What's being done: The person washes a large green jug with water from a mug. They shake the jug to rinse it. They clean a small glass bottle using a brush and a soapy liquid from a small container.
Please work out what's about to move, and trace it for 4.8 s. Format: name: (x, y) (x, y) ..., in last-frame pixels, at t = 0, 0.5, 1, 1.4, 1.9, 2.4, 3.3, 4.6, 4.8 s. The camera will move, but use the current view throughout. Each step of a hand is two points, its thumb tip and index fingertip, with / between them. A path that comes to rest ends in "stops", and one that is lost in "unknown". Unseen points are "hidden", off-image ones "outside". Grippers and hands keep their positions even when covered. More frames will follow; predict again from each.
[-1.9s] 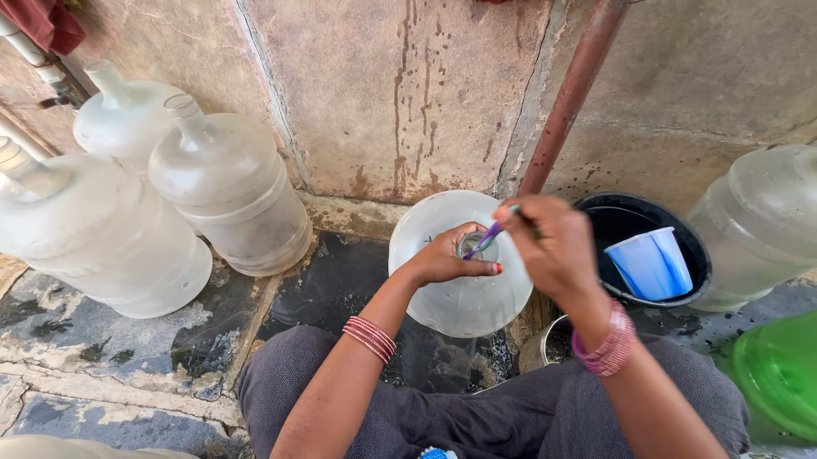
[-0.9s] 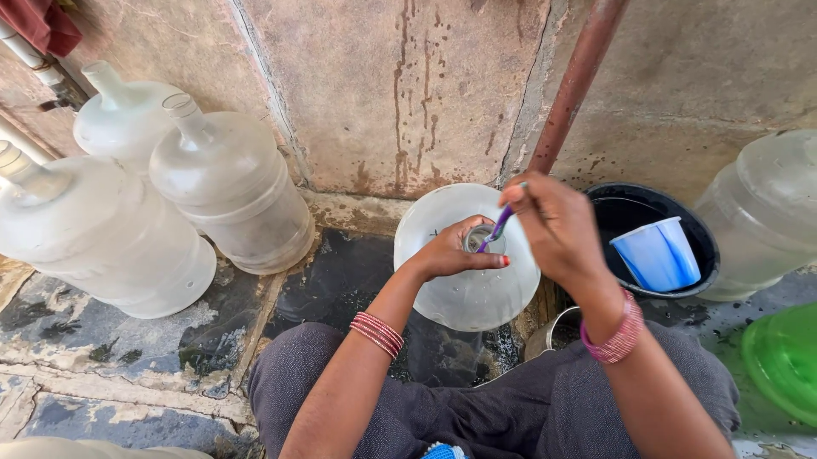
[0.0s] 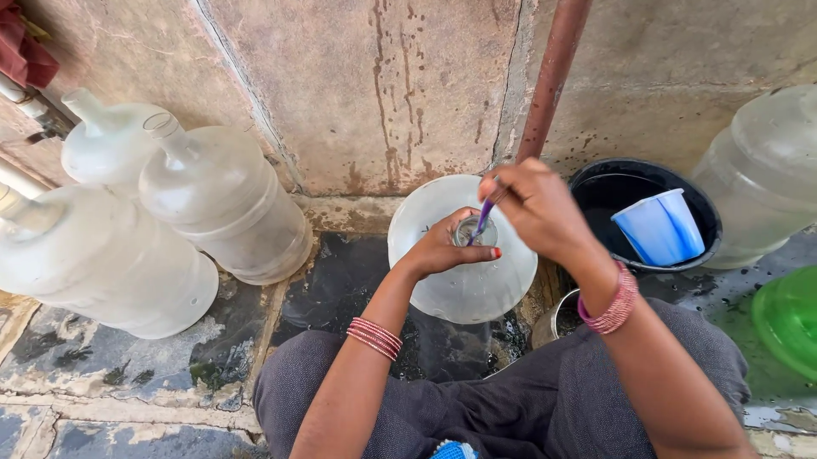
purple and teal toothbrush: (485, 213) (481, 221) (487, 214) (494, 215) (488, 222) (488, 224) (468, 239) stops
left hand: (495, 256)/(487, 220) (496, 257)/(486, 214) (496, 258)/(488, 224) (496, 258)/(489, 227) (490, 245)/(492, 218) (491, 262)/(489, 221) (474, 273)/(477, 213) (485, 265)/(487, 227) (488, 267)/(489, 230)
right hand: (483, 191)/(485, 192) (478, 206)/(484, 208) (491, 198)/(493, 198) (497, 199)/(500, 200) (498, 210)/(493, 205) (492, 203)/(493, 204) (469, 224)/(477, 224) (476, 233)/(476, 229) (485, 246)/(479, 239)

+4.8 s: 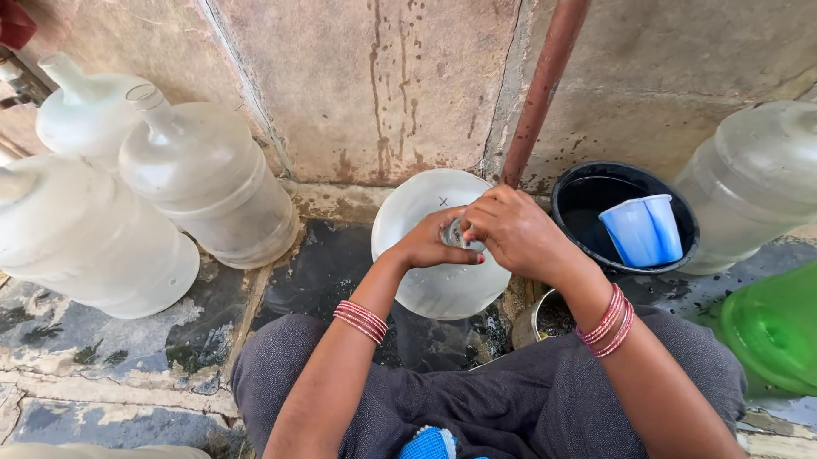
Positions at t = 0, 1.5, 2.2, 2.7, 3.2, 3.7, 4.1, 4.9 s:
purple and teal toothbrush: (463, 231) (498, 232) (489, 235) (499, 218) (493, 221) (499, 215) (504, 218) (481, 229)
translucent water jug with X mark: (442, 245) (445, 247) (463, 241) stops
left hand: (479, 262)/(481, 225) (492, 268)/(494, 233) (498, 260)/(488, 206) (492, 254)/(483, 199) (481, 255)/(477, 204) (480, 260)/(480, 208) (480, 257)/(478, 206) (461, 259)/(475, 209)
right hand: (478, 241)/(472, 233) (511, 212)/(503, 221) (495, 223)/(495, 220) (520, 197)/(516, 200) (504, 220)/(504, 210) (508, 202)/(505, 200) (517, 206)/(513, 205) (482, 220)/(482, 217)

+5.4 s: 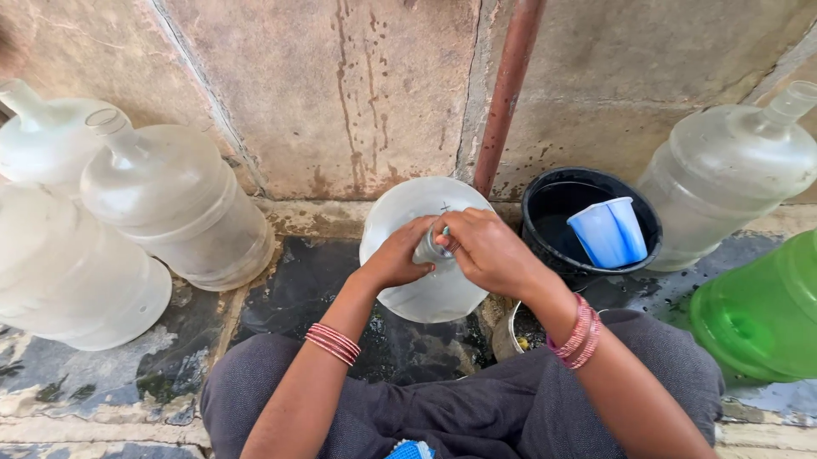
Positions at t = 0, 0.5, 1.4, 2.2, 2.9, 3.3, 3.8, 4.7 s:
left hand: (434, 270)/(444, 223) (444, 272)/(430, 212) (446, 271)/(444, 217) (450, 276)/(454, 232) (449, 280)/(457, 234) (449, 281)/(458, 233) (448, 282)/(458, 237) (449, 282)/(453, 231)
right hand: (452, 243)/(444, 236) (447, 227)/(448, 224) (437, 236)/(440, 236) (461, 226)/(454, 225) (461, 230)/(458, 235) (462, 222)/(460, 226) (464, 229)/(462, 231) (450, 230)/(453, 235)

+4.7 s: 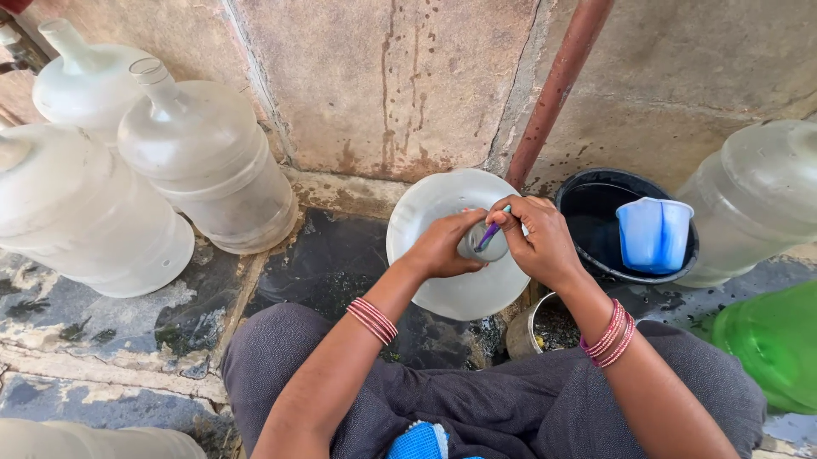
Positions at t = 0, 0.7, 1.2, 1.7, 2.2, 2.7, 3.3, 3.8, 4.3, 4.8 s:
purple and teal toothbrush: (492, 231) (481, 239) (492, 225) (487, 224) (483, 225) (478, 230) (484, 226) (481, 230) (478, 239) (479, 242)
left hand: (482, 267)/(492, 215) (475, 276)/(485, 241) (490, 259)/(490, 207) (489, 275)/(499, 214) (466, 198)/(482, 210) (468, 200)/(479, 209) (468, 205)/(481, 210) (469, 208)/(480, 204) (470, 211)/(482, 209) (468, 210)/(481, 211)
right hand: (495, 214)/(496, 220) (482, 244)/(487, 238) (500, 204)/(500, 206) (496, 208)/(497, 207) (487, 208)/(491, 208) (479, 220)/(482, 215) (492, 212)/(491, 210) (486, 214)/(486, 212) (480, 223)/(481, 222) (479, 228)/(480, 224)

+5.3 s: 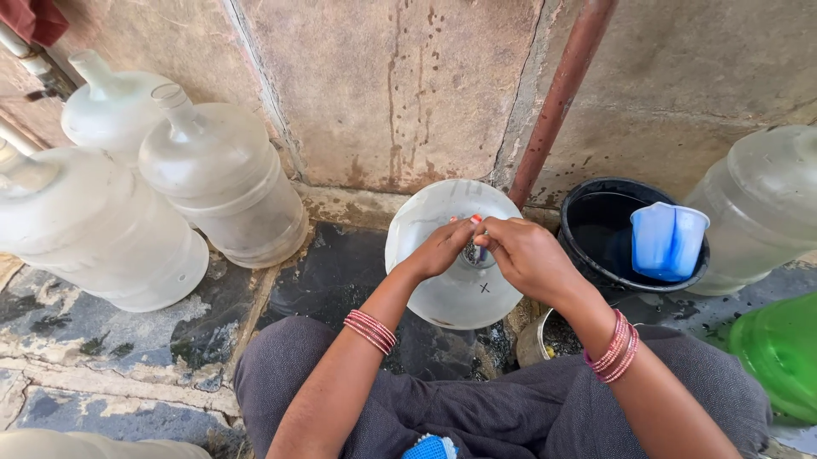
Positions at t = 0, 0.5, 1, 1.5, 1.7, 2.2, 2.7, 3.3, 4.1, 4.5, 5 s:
purple and teal toothbrush: (483, 252) (485, 255) (487, 258) (489, 255) (505, 251) (485, 256) (474, 249) (483, 257) (486, 252) (495, 255) (488, 275)
translucent water jug with X mark: (454, 255) (459, 259) (461, 259) (465, 258) (465, 257) (463, 255) (455, 255) (460, 261) (458, 258) (464, 261) (469, 266)
left hand: (472, 224)/(484, 224) (475, 227)/(486, 234) (477, 228)/(491, 234) (472, 233)/(497, 237) (475, 242)/(495, 243) (491, 276)/(487, 223) (478, 285)/(490, 226) (478, 234)/(496, 238) (470, 228)/(488, 228) (479, 227)/(495, 240) (491, 240)/(506, 241)
right hand: (484, 238)/(480, 233) (488, 252)/(481, 246) (493, 256)/(482, 246) (498, 252)/(494, 246) (522, 252)/(513, 245) (494, 255)/(483, 245) (481, 249)/(472, 239) (491, 248)/(491, 243) (484, 238)/(485, 235) (490, 239)/(496, 244) (487, 271)/(488, 263)

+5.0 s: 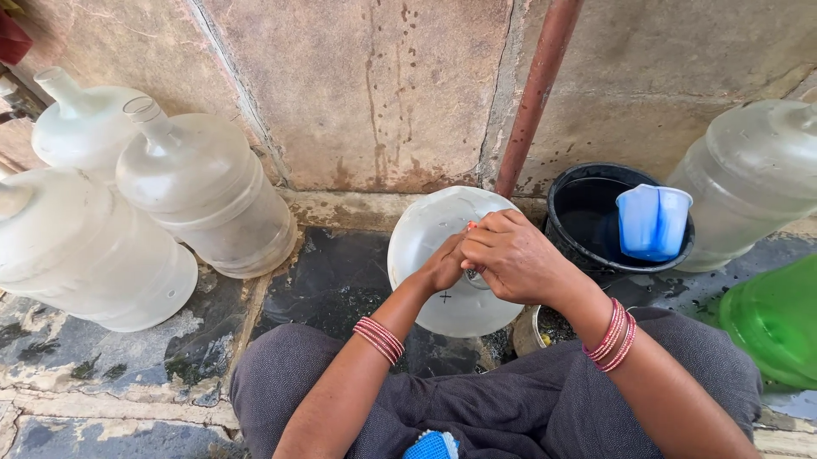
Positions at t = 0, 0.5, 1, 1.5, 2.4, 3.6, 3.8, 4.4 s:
purple and teal toothbrush: (474, 270) (479, 241) (493, 223) (489, 226) hidden (492, 244) (506, 232) (482, 249)
translucent water jug with X mark: (457, 261) (455, 255) (462, 245) (450, 250) (453, 254) (460, 255) (454, 248) (457, 254)
left hand: (476, 234)/(492, 234) (449, 217)/(482, 219) (489, 253)/(461, 209) (475, 265)/(480, 214) (490, 274)/(492, 228) (482, 273)/(486, 230) (475, 265)/(476, 222) (478, 273)/(483, 226)
right hand: (472, 266)/(473, 257) (485, 215)/(478, 227) (512, 206)/(496, 213) (491, 221)/(490, 219) (482, 256)/(486, 249) (499, 234)/(496, 225) (521, 228)/(516, 222) (497, 247)/(488, 236)

